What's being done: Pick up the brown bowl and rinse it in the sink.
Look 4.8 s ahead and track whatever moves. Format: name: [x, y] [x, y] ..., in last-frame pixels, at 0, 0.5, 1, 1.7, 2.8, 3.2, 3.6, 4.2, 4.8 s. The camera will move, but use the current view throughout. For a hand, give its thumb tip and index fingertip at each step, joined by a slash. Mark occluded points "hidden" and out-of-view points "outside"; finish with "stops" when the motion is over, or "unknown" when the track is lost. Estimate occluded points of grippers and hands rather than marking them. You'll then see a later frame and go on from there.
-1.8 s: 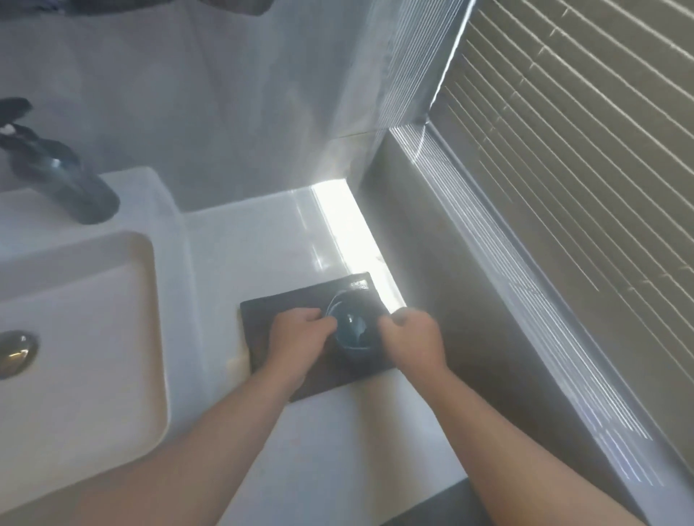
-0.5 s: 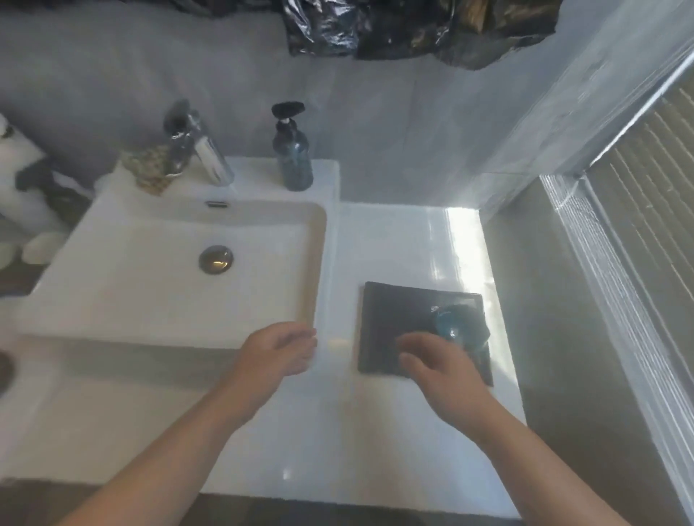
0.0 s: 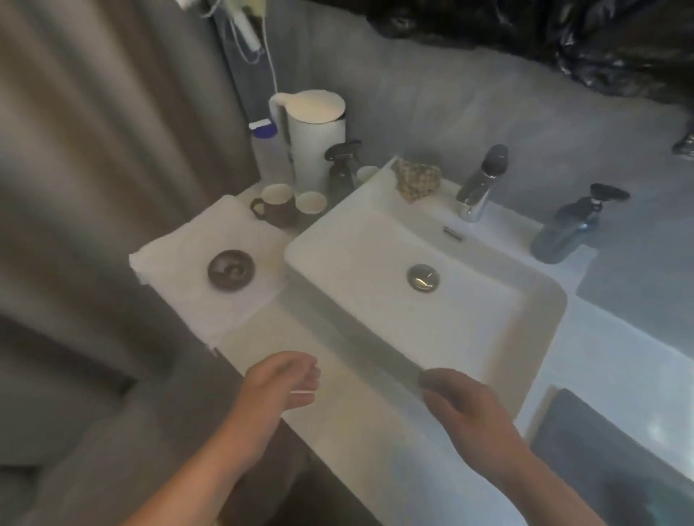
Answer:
brown ceramic bowl: [231, 270] [231, 270] [231, 270] [231, 270] [229, 272] [227, 258] [295, 243] [428, 250] [440, 246]
left hand: [307, 363]/[316, 365] [181, 330]/[193, 326] [169, 341]/[180, 337] [164, 314]/[170, 301] [208, 268]/[208, 274] [207, 242]/[214, 247] [276, 227]/[287, 227] [413, 241]/[413, 235] [426, 238]/[427, 237]
right hand: [427, 393]/[417, 383] [284, 324]/[269, 316] [232, 279]/[225, 270] [263, 320]/[249, 309] [245, 268]/[246, 271] [240, 260]/[247, 261] [309, 250]/[314, 248] [478, 182]/[491, 168] [499, 152]/[497, 150]

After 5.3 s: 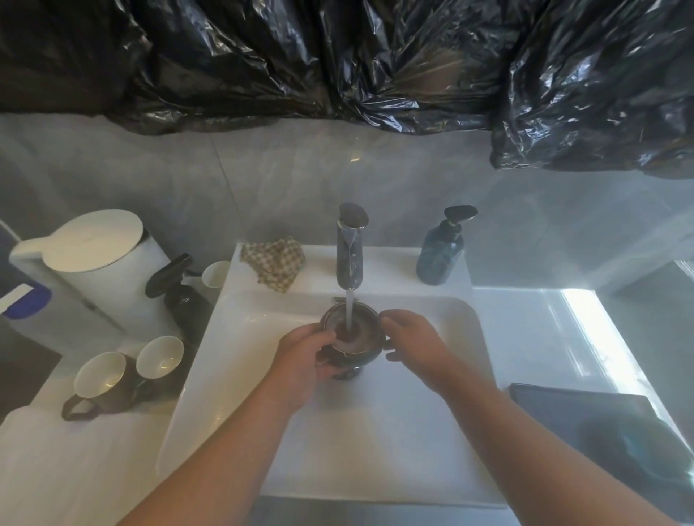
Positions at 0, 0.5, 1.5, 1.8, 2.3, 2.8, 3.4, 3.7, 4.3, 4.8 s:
brown ceramic bowl: [352, 334] [354, 334] [349, 326] [349, 319] [339, 329] [344, 328] [339, 337] [336, 330] [340, 335] [339, 338]
left hand: [335, 340]/[346, 335] [336, 336]/[345, 333] [324, 324]/[339, 318] [325, 320]/[340, 311] [313, 315]/[329, 320] [324, 309]/[333, 317] [315, 321]/[328, 329] [323, 313]/[327, 314] [328, 328]/[345, 318] [342, 303]/[344, 319]
right hand: [386, 324]/[377, 335] [384, 332]/[375, 327] [365, 327]/[364, 313] [366, 328]/[364, 309] [359, 314]/[352, 325] [369, 309]/[347, 323] [364, 317]/[349, 333] [354, 318]/[334, 324] [345, 315]/[347, 312] [349, 314]/[344, 316]

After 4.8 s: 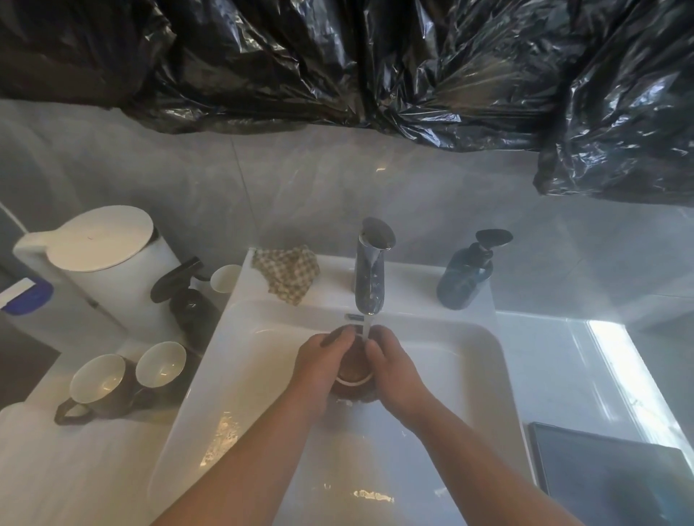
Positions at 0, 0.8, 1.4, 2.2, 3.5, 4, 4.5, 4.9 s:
brown ceramic bowl: [354, 365] [348, 356] [360, 357] [362, 359] [366, 357] stops
left hand: [358, 326]/[358, 341] [345, 320]/[359, 338] [340, 339]/[354, 340] [351, 323]/[366, 340] [340, 336]/[357, 326] [338, 319]/[357, 334] [343, 321]/[367, 338] [353, 341]/[369, 328]
right hand: [365, 337]/[358, 337] [365, 335]/[355, 339] [380, 337]/[363, 322] [373, 331]/[366, 336] [374, 342]/[365, 346] [391, 331]/[367, 336] [391, 325]/[385, 346] [400, 335]/[375, 341]

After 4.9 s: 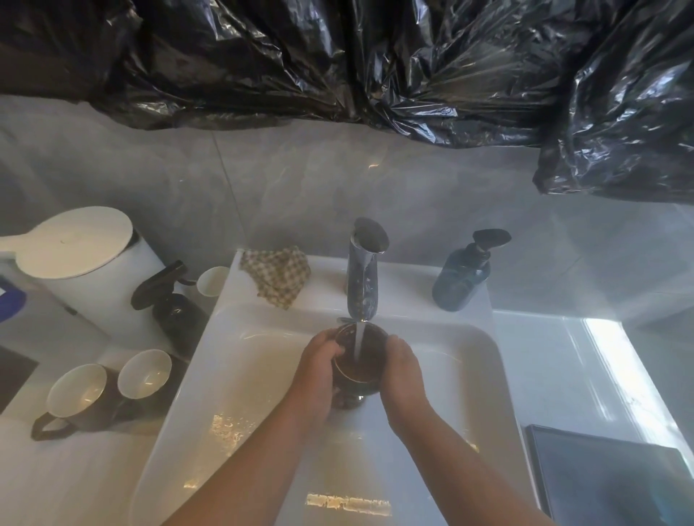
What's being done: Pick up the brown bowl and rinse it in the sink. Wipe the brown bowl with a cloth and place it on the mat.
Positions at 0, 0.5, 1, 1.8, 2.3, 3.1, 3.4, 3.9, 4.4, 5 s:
brown ceramic bowl: [359, 359] [351, 362] [355, 367] [364, 375] [362, 362] [381, 345] [382, 343] [355, 367] [262, 370] [201, 353]
left hand: [345, 347]/[362, 334] [323, 341]/[339, 346] [328, 344]/[345, 350] [331, 346]/[352, 360] [343, 354]/[358, 345] [348, 385]/[353, 281] [341, 378]/[348, 286] [316, 395]/[340, 331] [234, 319]/[275, 339] [166, 324]/[215, 331]
right hand: [394, 339]/[369, 346] [376, 262]/[366, 242] [379, 286]/[366, 254] [393, 351]/[368, 369] [385, 375]/[376, 346] [394, 395]/[408, 292] [394, 388]/[417, 298] [387, 407]/[378, 328] [296, 324]/[278, 398] [287, 271]/[288, 282]

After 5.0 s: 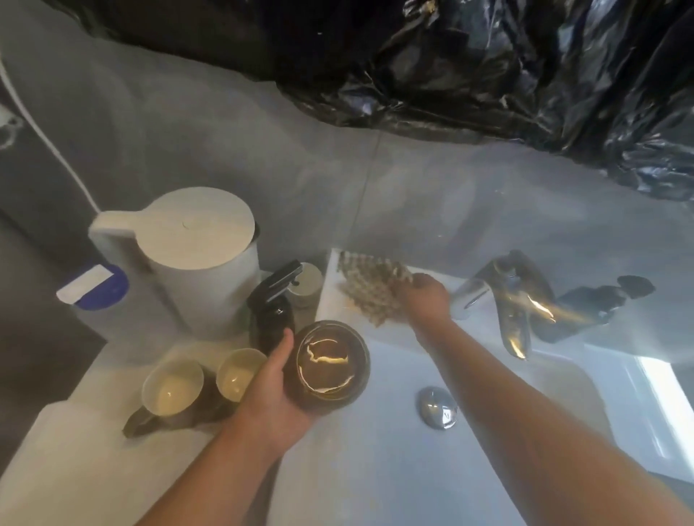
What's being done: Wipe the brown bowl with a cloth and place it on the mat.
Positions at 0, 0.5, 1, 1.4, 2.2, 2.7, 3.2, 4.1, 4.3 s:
brown ceramic bowl: [327, 365] [373, 398] [469, 424] [477, 424] [486, 471] outside outside outside outside
checkered cloth: [374, 285] [447, 398] [496, 429] [479, 443] [480, 514] outside outside outside outside
left hand: [295, 332]/[336, 342] [345, 367]/[387, 362] [451, 389]/[493, 390] [483, 399]/[505, 396] [508, 457]/[515, 455] outside outside outside outside/[549, 525]
right hand: [402, 284]/[399, 295] [463, 383]/[447, 384] [504, 448]/[490, 421] [471, 458]/[473, 465] [478, 514]/outside outside outside outside outside

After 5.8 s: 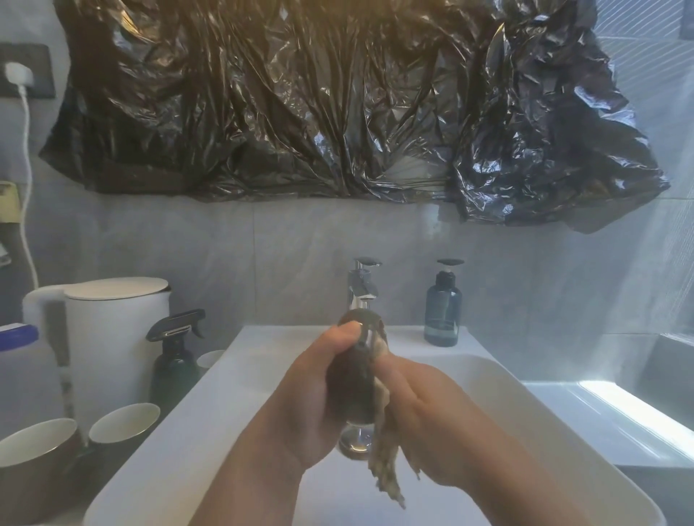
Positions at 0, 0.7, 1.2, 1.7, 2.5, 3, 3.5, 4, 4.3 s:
brown ceramic bowl: hidden [358, 349] [366, 340] [354, 347] [354, 332] [365, 350] [390, 348] [373, 378] [369, 367]
checkered cloth: hidden [377, 387] [362, 425] [370, 417] [351, 414] [388, 429] [411, 408] [433, 386] [410, 344]

